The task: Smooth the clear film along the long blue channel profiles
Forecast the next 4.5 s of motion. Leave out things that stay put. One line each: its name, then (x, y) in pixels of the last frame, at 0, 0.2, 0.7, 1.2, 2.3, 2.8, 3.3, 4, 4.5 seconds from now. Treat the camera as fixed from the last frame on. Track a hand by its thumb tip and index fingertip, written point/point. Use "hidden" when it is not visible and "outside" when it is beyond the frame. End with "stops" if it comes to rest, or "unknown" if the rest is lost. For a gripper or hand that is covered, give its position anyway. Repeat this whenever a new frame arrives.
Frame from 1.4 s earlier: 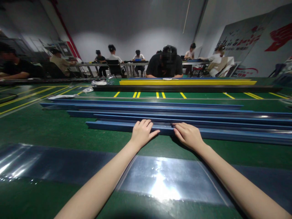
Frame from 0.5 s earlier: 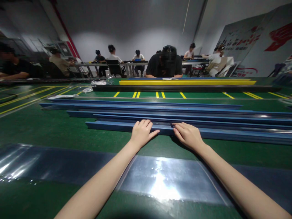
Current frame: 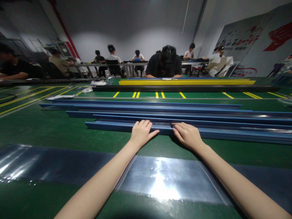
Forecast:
right hand: (174, 130)/(173, 129) (174, 130)/(173, 129) (174, 130)/(173, 129) (174, 130)/(173, 129) (173, 129)/(176, 133) (174, 129)/(176, 133) (170, 129)/(172, 131) (167, 131)/(167, 130) (169, 130)/(171, 131)

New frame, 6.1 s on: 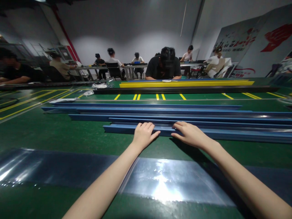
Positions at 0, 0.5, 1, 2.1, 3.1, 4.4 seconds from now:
long blue channel profile with clear film: (208, 131) (207, 131) (208, 131) (215, 132) stops
left hand: (159, 132)/(154, 128) (159, 132)/(154, 129) (159, 131)/(155, 129) (161, 133)/(153, 131) (160, 133)/(154, 130) (143, 120)/(143, 125)
right hand: (173, 133)/(173, 130) (170, 134)/(170, 131) (172, 131)/(172, 133) (183, 133)/(183, 133) (170, 135)/(168, 131) (168, 134)/(170, 131)

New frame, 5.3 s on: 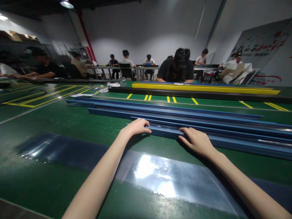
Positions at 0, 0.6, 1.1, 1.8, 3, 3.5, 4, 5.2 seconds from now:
long blue channel profile with clear film: (221, 138) (213, 138) (209, 137) (209, 138) (206, 139) (224, 140) (235, 142) (219, 139)
left hand: (151, 132)/(149, 130) (142, 131)/(140, 131) (141, 131)/(141, 130) (141, 133)/(141, 132) (138, 134)/(138, 127) (155, 138)/(152, 133) (178, 139)/(170, 136) (171, 136)/(168, 135)
right hand: (180, 137)/(180, 132) (173, 135)/(172, 133) (160, 132)/(162, 132) (161, 133)/(164, 136) (151, 133)/(152, 133) (177, 137)/(177, 137) (200, 140)/(200, 141) (186, 138)/(189, 137)

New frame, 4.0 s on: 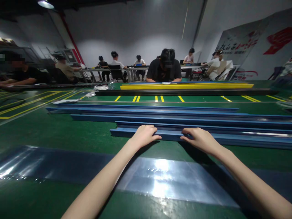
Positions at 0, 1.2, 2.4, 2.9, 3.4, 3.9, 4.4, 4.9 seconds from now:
long blue channel profile with clear film: (211, 135) (197, 133) (185, 132) (175, 129) (174, 130) (178, 128) (180, 126) (180, 122)
left hand: (162, 137)/(155, 135) (155, 135)/(152, 134) (155, 132)/(154, 132) (146, 129)/(145, 129) (146, 121)/(144, 120) (145, 120)/(143, 118) (143, 119)/(143, 116) (143, 115)/(142, 113)
right hand: (182, 136)/(183, 137) (169, 135)/(172, 135) (170, 133)/(173, 132) (186, 133)/(185, 133) (185, 133)/(189, 119) (184, 131)/(188, 121) (182, 127)/(187, 119) (178, 123)/(183, 116)

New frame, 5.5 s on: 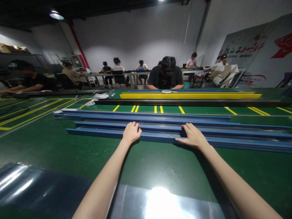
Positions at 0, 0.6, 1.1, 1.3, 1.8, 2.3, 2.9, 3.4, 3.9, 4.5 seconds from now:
long blue channel profile with clear film: (142, 119) (142, 119) (142, 119) (142, 119) (142, 119) (144, 119) (140, 113) (137, 121) (139, 151) (142, 157)
left hand: (139, 128)/(139, 127) (139, 129)/(139, 128) (141, 131)/(140, 130) (141, 132)/(140, 130) (149, 120)/(148, 115) (148, 125)/(148, 114) (144, 119)/(144, 107) (139, 128)/(140, 111) (135, 164)/(137, 139) (134, 169)/(135, 147)
right hand: (176, 139)/(180, 130) (176, 140)/(181, 131) (180, 143)/(184, 133) (180, 145)/(184, 134) (178, 121)/(179, 119) (172, 124)/(174, 117) (171, 116)/(175, 110) (177, 124)/(183, 115) (181, 161)/(185, 147) (175, 168)/(182, 155)

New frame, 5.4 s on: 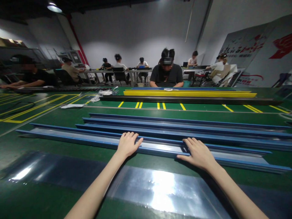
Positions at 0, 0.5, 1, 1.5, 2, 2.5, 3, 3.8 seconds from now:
long blue channel profile with clear film: (147, 146) (146, 143) (146, 138) (146, 136) (139, 138) (124, 136) (107, 132) (94, 130)
left hand: (142, 139)/(138, 137) (139, 135)/(138, 135) (136, 132)/(137, 131) (135, 129)/(136, 129) (157, 136)/(155, 134) (176, 139)/(171, 139) (157, 133)/(155, 134) (164, 133)/(161, 132)
right hand: (178, 155)/(182, 142) (177, 150)/(181, 139) (173, 146)/(178, 136) (169, 144)/(176, 135) (171, 149)/(176, 136) (195, 152)/(193, 139) (200, 153)/(203, 138) (172, 145)/(178, 133)

